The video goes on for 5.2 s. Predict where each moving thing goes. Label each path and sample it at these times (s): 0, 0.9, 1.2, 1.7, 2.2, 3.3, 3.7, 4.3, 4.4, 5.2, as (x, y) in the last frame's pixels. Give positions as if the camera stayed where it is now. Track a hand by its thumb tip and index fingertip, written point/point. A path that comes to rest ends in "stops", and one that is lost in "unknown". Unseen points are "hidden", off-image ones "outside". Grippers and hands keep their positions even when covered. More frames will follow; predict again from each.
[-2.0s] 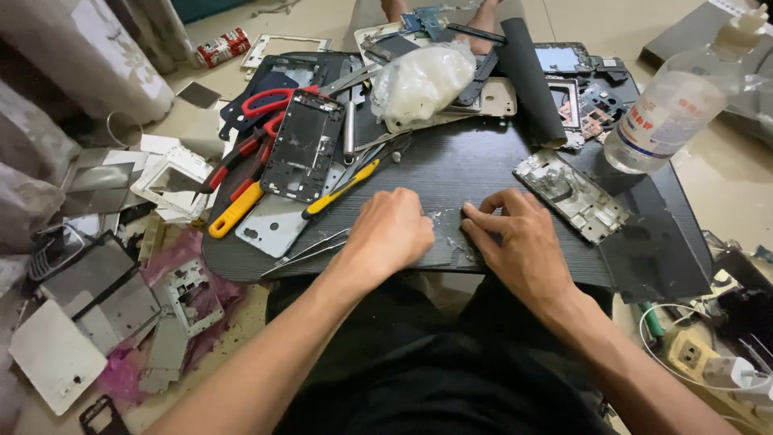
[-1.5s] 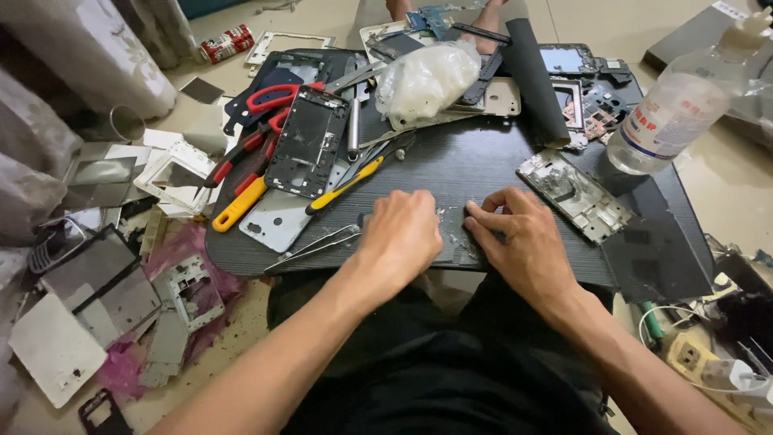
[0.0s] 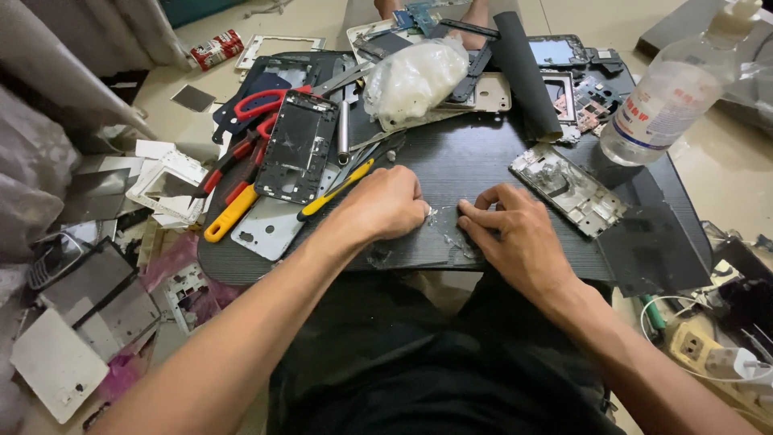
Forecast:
double-edge razor blade: (428, 211) (426, 210) (426, 208) (427, 209) (427, 209) (426, 210) (414, 210) (396, 199) stops
clear phone screen glass: (429, 237) (430, 235) (427, 235) (428, 236) (428, 235) (428, 235) (425, 235) (409, 235) stops
left hand: (416, 207)/(410, 223) (415, 208)/(403, 222) (421, 202)/(415, 209) (413, 207)/(419, 202) (419, 203)/(410, 215) (417, 202)/(412, 209) (410, 205)/(407, 208) (382, 190)/(379, 176) (367, 190)/(366, 184) (331, 237)/(325, 236)
right hand: (463, 219)/(453, 202) (463, 220)/(454, 203) (461, 219)/(454, 202) (462, 219)/(455, 201) (464, 219)/(455, 202) (463, 219)/(454, 201) (466, 214)/(461, 198) (434, 216)/(423, 196) (435, 217)/(424, 196) (440, 217)/(434, 209)

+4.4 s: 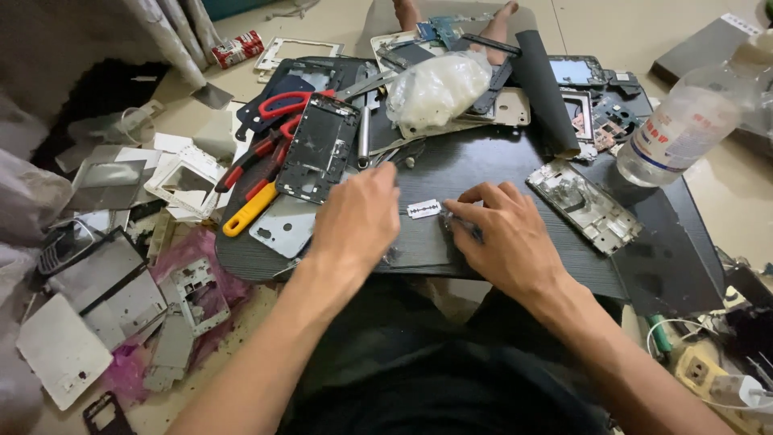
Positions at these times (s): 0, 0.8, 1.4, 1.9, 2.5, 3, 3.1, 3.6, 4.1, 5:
metal tweezers: (290, 268) (290, 268) (290, 268) (290, 268) (350, 236) (359, 230) (373, 227) (439, 215) (448, 222) (449, 232)
clear phone screen glass: (429, 239) (428, 238) (434, 232) (441, 233) (438, 230) (438, 230) (438, 230) (451, 236) stops
left hand: (392, 192)/(390, 186) (355, 236)/(347, 235) (358, 235)/(355, 228) (366, 174)/(360, 168) (345, 250)/(340, 233) (352, 230)/(352, 226) (359, 220)/(360, 216) (441, 217)/(433, 220) (440, 226)/(439, 230) (441, 237)/(443, 242)
right hand: (457, 223)/(446, 202) (462, 224)/(456, 215) (466, 218)/(461, 212) (470, 220)/(458, 198) (487, 220)/(479, 201) (493, 214)/(488, 199) (500, 214)/(494, 200) (486, 225)/(484, 212) stops

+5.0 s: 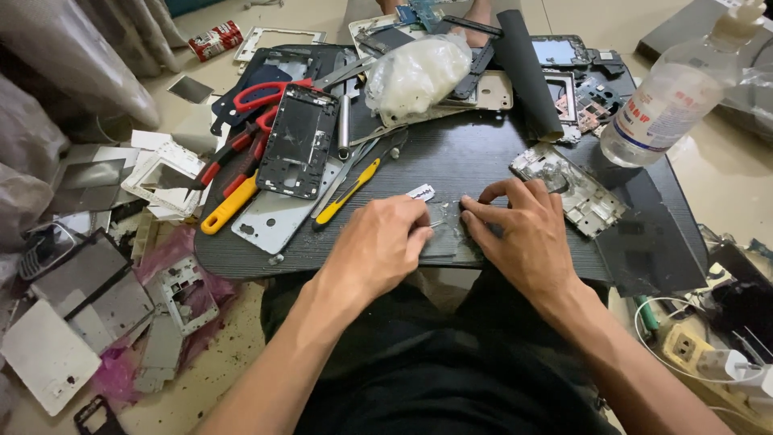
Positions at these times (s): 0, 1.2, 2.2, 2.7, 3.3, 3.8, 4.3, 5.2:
double-edge razor blade: (419, 195) (419, 195) (425, 192) (434, 199) (436, 197) (434, 201) (432, 206) hidden
metal tweezers: (429, 225) hidden hidden hidden hidden hidden hidden (376, 184)
left hand: (422, 230)/(425, 235) (389, 189)/(377, 182) (416, 198)/(409, 185) (425, 196)/(420, 198) (421, 192)/(416, 206) (423, 198)/(409, 209) (416, 201)/(404, 213) (408, 212)/(419, 202)
right hand: (467, 212)/(462, 198) (553, 177)/(562, 173) (476, 207)/(481, 203) (468, 217)/(473, 199) (469, 217)/(471, 196) (466, 219)/(467, 196) stops

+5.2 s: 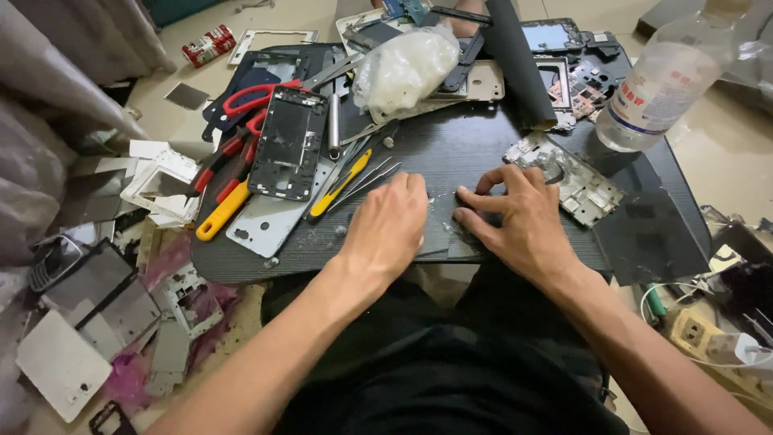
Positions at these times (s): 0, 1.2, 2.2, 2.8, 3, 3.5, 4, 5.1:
left hand: (401, 209)/(412, 198) (417, 205)/(408, 214) (411, 195)/(414, 201) (415, 201)/(409, 210) (408, 199)/(414, 196) (408, 196)/(403, 200) (415, 202)/(410, 216) (416, 202)/(408, 209)

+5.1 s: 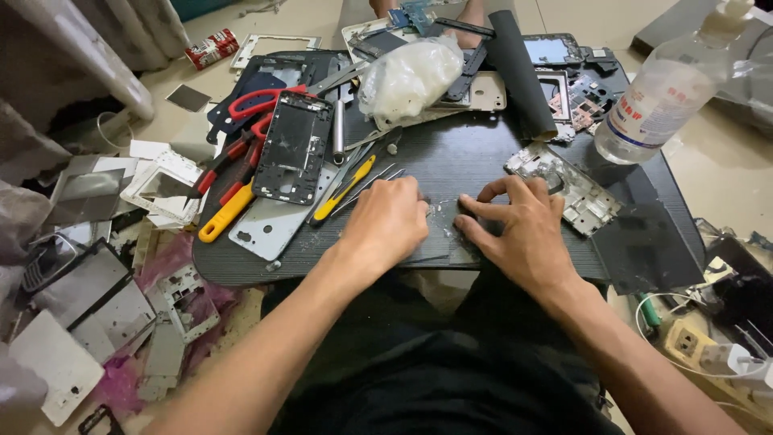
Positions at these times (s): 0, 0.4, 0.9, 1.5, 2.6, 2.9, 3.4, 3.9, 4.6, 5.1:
left hand: (421, 208)/(413, 214) (414, 204)/(411, 211) (417, 212)/(416, 212) (446, 211)/(441, 208) (416, 209)/(413, 209) (414, 210)/(412, 217) (417, 210)/(416, 224) (420, 213)/(425, 207) (415, 212)/(411, 231) (424, 215)/(416, 233)

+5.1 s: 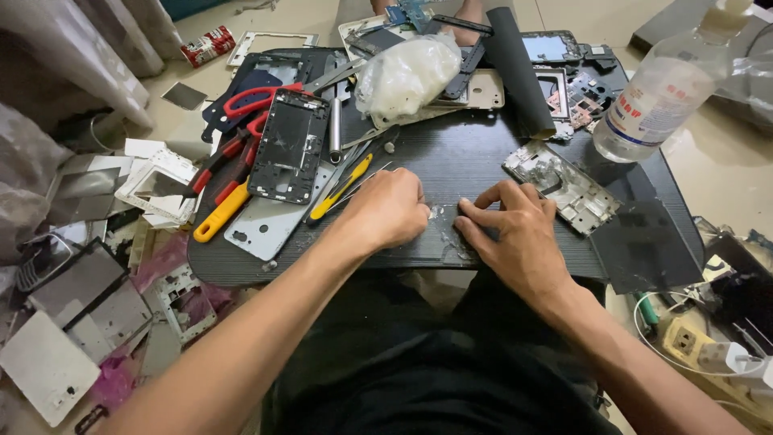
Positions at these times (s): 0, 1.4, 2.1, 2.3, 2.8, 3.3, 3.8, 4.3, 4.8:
left hand: (418, 212)/(411, 229) (414, 216)/(411, 231) (420, 219)/(413, 220) (408, 216)/(407, 233) (415, 217)/(415, 232) (409, 218)/(422, 221) (410, 222)/(407, 244) (410, 221)/(410, 244) (418, 224)/(414, 240)

